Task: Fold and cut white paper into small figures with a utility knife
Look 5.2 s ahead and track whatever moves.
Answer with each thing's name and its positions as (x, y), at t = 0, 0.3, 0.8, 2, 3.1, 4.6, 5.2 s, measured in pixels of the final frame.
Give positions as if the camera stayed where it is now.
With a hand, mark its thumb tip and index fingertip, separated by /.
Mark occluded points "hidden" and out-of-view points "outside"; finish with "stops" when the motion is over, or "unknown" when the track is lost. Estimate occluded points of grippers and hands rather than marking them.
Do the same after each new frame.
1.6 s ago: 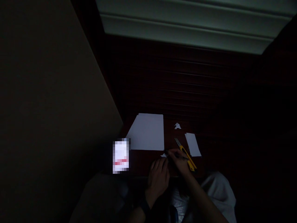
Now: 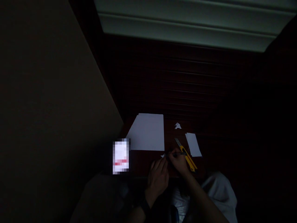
dark pen: (178, 153) (178, 153) (177, 152) (175, 152) (174, 151) (189, 143) (189, 144)
left hand: (167, 171)/(170, 161) (167, 171)/(170, 161) (167, 171)/(170, 161) (167, 172)/(169, 163) (167, 171)/(170, 162) (166, 172)/(171, 160) (166, 157)/(165, 153)
right hand: (171, 152)/(171, 155) (171, 152)/(171, 155) (172, 151)/(173, 154) (168, 151)/(169, 155) (168, 151)/(168, 153) (190, 144)/(187, 138) (192, 146)/(185, 140)

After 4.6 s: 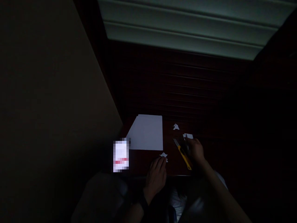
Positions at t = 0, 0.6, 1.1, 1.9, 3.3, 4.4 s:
small white paper tree cutout: (164, 156) (165, 156) (163, 158) (165, 159) (165, 157) (168, 148)
left hand: (165, 169)/(169, 159) (164, 156)/(164, 152) (164, 160)/(164, 156) (166, 161)/(163, 153) (165, 160)/(163, 154) (164, 158)/(165, 150)
right hand: (188, 143)/(185, 138) (190, 146)/(183, 140) (166, 154)/(163, 154) (166, 156)/(165, 155) (165, 153)/(165, 154) (173, 154)/(170, 148)

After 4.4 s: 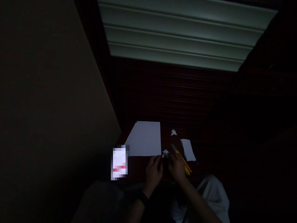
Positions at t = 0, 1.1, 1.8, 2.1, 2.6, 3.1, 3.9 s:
left hand: (162, 164)/(163, 156) (163, 159)/(164, 160) (164, 161)/(164, 164) (162, 158)/(162, 157) (159, 161)/(161, 163) stops

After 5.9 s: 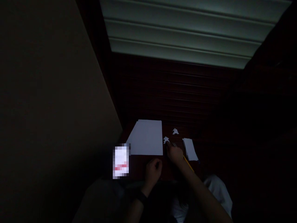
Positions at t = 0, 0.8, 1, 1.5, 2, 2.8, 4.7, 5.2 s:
small white paper tree cutout: (166, 140) (166, 140) (166, 140) (165, 135) (167, 133) stops
white paper sheet: (147, 138) (147, 138) (147, 138) (147, 138) (147, 138) (147, 138) (159, 139) (163, 167)
left hand: (161, 162)/(163, 164) (161, 163)/(164, 164) (161, 163)/(164, 165) (161, 163)/(163, 166) (161, 164)/(164, 166) (157, 156)/(159, 157) (148, 151)/(147, 151) (150, 165)/(151, 164)
right hand: (168, 148)/(168, 143) (168, 146)/(170, 146) (169, 143)/(171, 143) (169, 136)/(170, 136) (169, 135)/(171, 135) (166, 167)/(165, 171) (175, 157)/(170, 154) (171, 163)/(169, 159)

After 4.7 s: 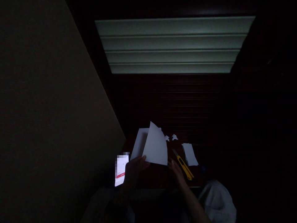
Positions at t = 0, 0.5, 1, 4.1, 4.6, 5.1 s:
white paper sheet: (156, 146) (162, 173) (162, 174) (162, 175) stops
left hand: (146, 158)/(146, 158) (149, 172)/(151, 171) (152, 157)/(154, 157) unknown
right hand: (173, 163)/(169, 160) (170, 169)/(168, 166) (170, 171)/(168, 167) (171, 169)/(168, 171) (171, 170)/(169, 173) (171, 169)/(168, 169)

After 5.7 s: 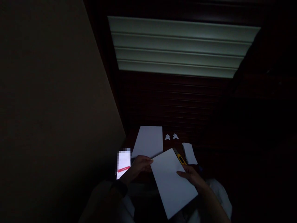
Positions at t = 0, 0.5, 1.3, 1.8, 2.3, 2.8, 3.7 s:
left hand: (152, 161)/(153, 163) (153, 167)/(155, 166) (154, 162)/(157, 160) (155, 161)/(156, 162) (155, 163)/(157, 163) (154, 167)/(157, 168) (156, 160)/(159, 160)
right hand: (180, 172)/(176, 171) (184, 173)/(179, 169) (180, 175)/(175, 170) (180, 175)/(175, 169) (181, 177)/(178, 175) (185, 179)/(180, 173) (180, 176)/(176, 172)

